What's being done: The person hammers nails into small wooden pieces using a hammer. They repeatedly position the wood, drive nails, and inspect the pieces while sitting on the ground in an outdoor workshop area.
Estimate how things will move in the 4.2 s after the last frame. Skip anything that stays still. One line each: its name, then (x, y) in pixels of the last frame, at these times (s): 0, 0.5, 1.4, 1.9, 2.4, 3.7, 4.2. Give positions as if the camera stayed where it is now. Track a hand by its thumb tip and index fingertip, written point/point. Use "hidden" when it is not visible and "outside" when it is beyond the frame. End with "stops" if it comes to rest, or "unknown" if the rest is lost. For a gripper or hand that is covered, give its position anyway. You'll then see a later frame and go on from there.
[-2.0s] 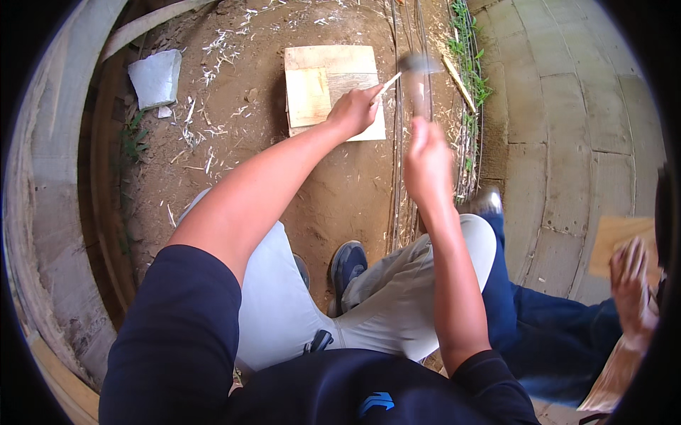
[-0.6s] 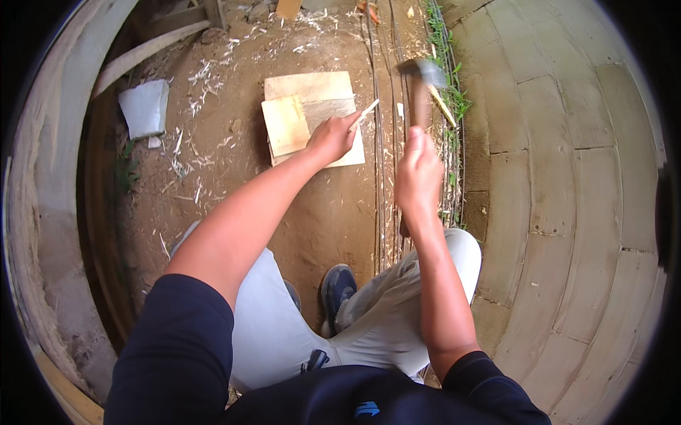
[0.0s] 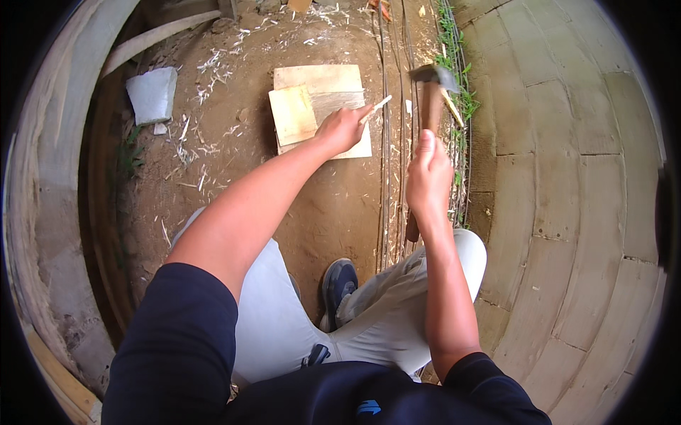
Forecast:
claw hammer with wooden handle: (430, 119) (399, 136) (392, 147) (463, 117) (417, 108) (378, 143) (375, 133)
small rectangular wooden piece: (372, 112) (364, 117) (364, 118) (371, 117) (367, 120) (330, 150) (328, 149)
left hand: (368, 120)/(372, 108) (365, 120)/(369, 107) (368, 119)/(365, 115) (374, 119)/(364, 109) (374, 122)/(374, 94) (332, 137)/(319, 137) (330, 136)/(316, 129)
right hand: (426, 134)/(416, 151) (405, 145)/(406, 160) (397, 155)/(397, 169) (434, 118)/(435, 136) (379, 117)/(400, 123) (379, 138)/(379, 153) (374, 133)/(375, 148)

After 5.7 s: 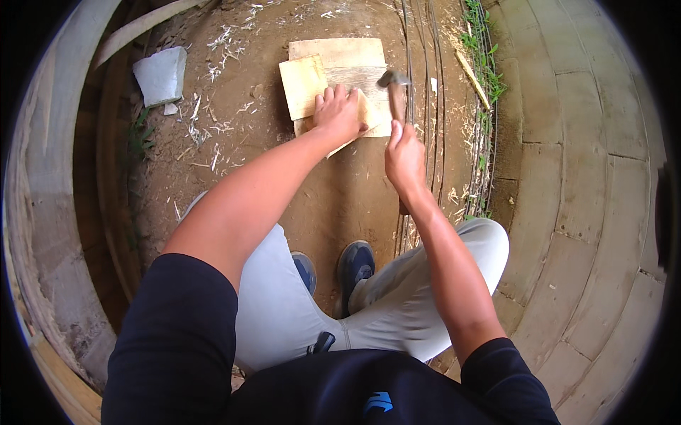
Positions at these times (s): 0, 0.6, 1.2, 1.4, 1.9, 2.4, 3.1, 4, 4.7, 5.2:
claw hammer with wooden handle: (398, 121) (400, 125) (433, 104) (421, 103) (422, 109) (423, 116) (422, 110) (461, 107) (454, 149) (433, 142)
small rectangular wooden piece: (356, 120) (355, 123) (358, 126) (366, 125) (356, 127) (358, 125) (357, 123) (395, 115) stops
left hand: (366, 127)/(355, 90) (366, 128)/(355, 93) (375, 124)/(367, 91) (384, 129)/(380, 95) (378, 128)/(380, 116) (378, 127)/(382, 113) (377, 126)/(380, 110) (395, 118)/(381, 107) (401, 114)/(391, 111) (403, 115)/(401, 107)
right hand: (397, 124)/(401, 137) (398, 126)/(394, 141) (405, 106)/(418, 114) (394, 121)/(411, 116) (395, 121)/(409, 114) (400, 118)/(406, 115) (394, 112)/(406, 110) (446, 96)/(445, 102) (456, 158)/(447, 179) (432, 156)/(434, 171)

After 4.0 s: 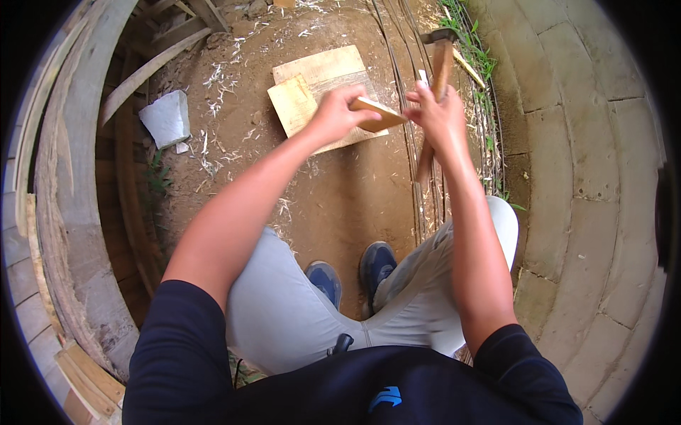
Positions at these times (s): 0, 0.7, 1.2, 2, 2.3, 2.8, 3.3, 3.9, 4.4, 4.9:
claw hammer with wooden handle: (437, 89) (435, 132) (414, 130) (439, 121) (436, 119) (417, 125) (423, 132) (428, 79) (393, 77) (404, 81)
small rectangular wooden piece: (378, 114) (382, 108) (382, 109) (389, 106) (388, 106) (383, 107) (382, 111) (381, 138) (367, 143) (365, 144)
left hand: (378, 116)/(363, 109) (386, 111)/(377, 111) (388, 111)/(386, 105) (384, 116)/(383, 106) (385, 119)/(376, 113) (383, 112)/(383, 102) (387, 116)/(383, 105) (382, 132)/(384, 120) (370, 132)/(373, 119) (369, 137)/(370, 124)
right hand: (418, 82)/(421, 89) (437, 140)/(438, 162) (414, 144)/(423, 158) (427, 136)/(434, 153) (423, 135)/(430, 151) (415, 140)/(425, 154) (420, 143)/(433, 159) (404, 109)/(413, 84) (386, 107)/(390, 91) (393, 106)/(401, 97)

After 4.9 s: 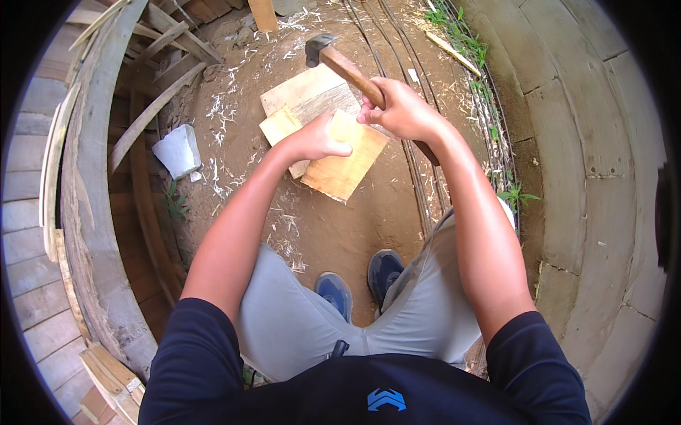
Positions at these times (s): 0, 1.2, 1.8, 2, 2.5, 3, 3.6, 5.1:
claw hammer with wooden handle: (368, 88) (352, 99) (331, 95) (336, 90) (349, 77) (338, 95) (333, 92) (349, 78)
small rectangular wooden piece: (344, 157) (314, 159) (306, 161) (305, 159) (305, 146) (306, 148) (305, 152) (304, 142)
left hand: (348, 150)/(349, 136) (320, 153)/(325, 137) (321, 141)/(321, 133) (321, 124)/(327, 124) (318, 114)/(319, 110) (322, 126)/(314, 120) (322, 125)/(318, 122) (312, 97)/(295, 115)
right hand: (361, 115)/(369, 105) (339, 125)/(346, 111) (326, 117)/(327, 111) (331, 112)/(333, 106) (325, 101)/(340, 94) (324, 120)/(337, 110) (324, 114)/(335, 106) (337, 115)/(342, 93)

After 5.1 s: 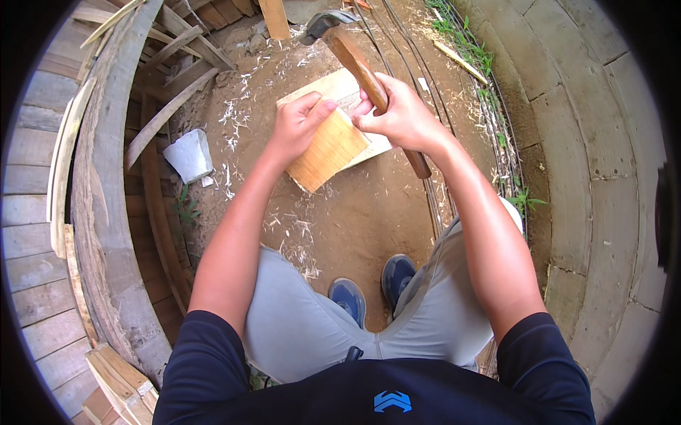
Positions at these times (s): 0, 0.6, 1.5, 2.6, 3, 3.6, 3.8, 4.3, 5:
claw hammer with wooden handle: (370, 85) (351, 103) (408, 66) (399, 85) (403, 84) (420, 150) (408, 151) (400, 160) (422, 143)
small rectangular wooden piece: (325, 147) (315, 167) (314, 161) (328, 102) stops
small rectangular wooden piece: hidden hidden hidden (302, 140) (338, 123) (361, 137) (359, 140) (367, 145) (360, 136)
left hand: (333, 102)/(316, 120) (341, 120)/(344, 122) (327, 120)/(326, 127) (299, 130)/(284, 120) (338, 125)/(328, 110) (364, 145)/(364, 133) (362, 147)/(365, 134) (366, 157)/(375, 141) (361, 146)/(361, 135)
right hand: (359, 120)/(363, 99) (352, 144)/(350, 121) (376, 86)/(397, 71) (376, 89)/(389, 94) (384, 77)/(392, 90) (414, 162)/(426, 171) (406, 162)/(419, 171) (398, 178)/(409, 180) (406, 165)/(416, 158)

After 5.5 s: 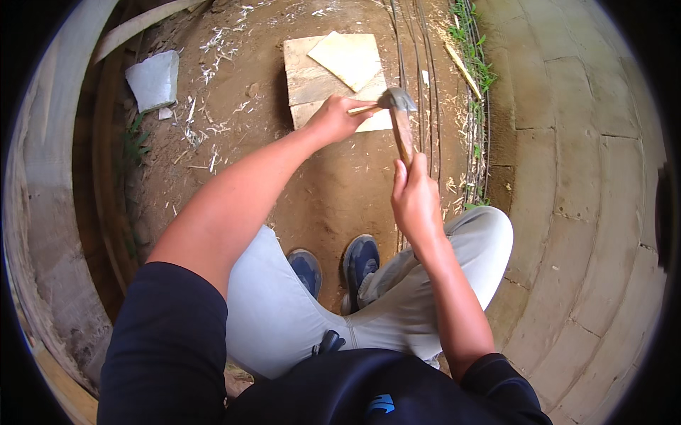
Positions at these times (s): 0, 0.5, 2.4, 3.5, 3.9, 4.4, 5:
claw hammer with wooden handle: (405, 149) (453, 143) (488, 106) (430, 83) (427, 80) (448, 82) (432, 80)
small rectangular wooden piece: (365, 108) (369, 105) (368, 92) (391, 100) (390, 109) (387, 100) (379, 100)
left hand: (372, 115)/(370, 106) (369, 115)/(368, 105) (366, 82)/(363, 87) (393, 103)/(391, 84) (383, 104)/(374, 96) (377, 98)/(366, 90) (373, 103)/(377, 92)
right hand: (405, 162)/(415, 166) (432, 154)/(439, 160) (455, 99)/(460, 121) (411, 105)/(430, 91) (416, 93)/(428, 81) (421, 95)/(432, 83) (411, 96)/(421, 84)

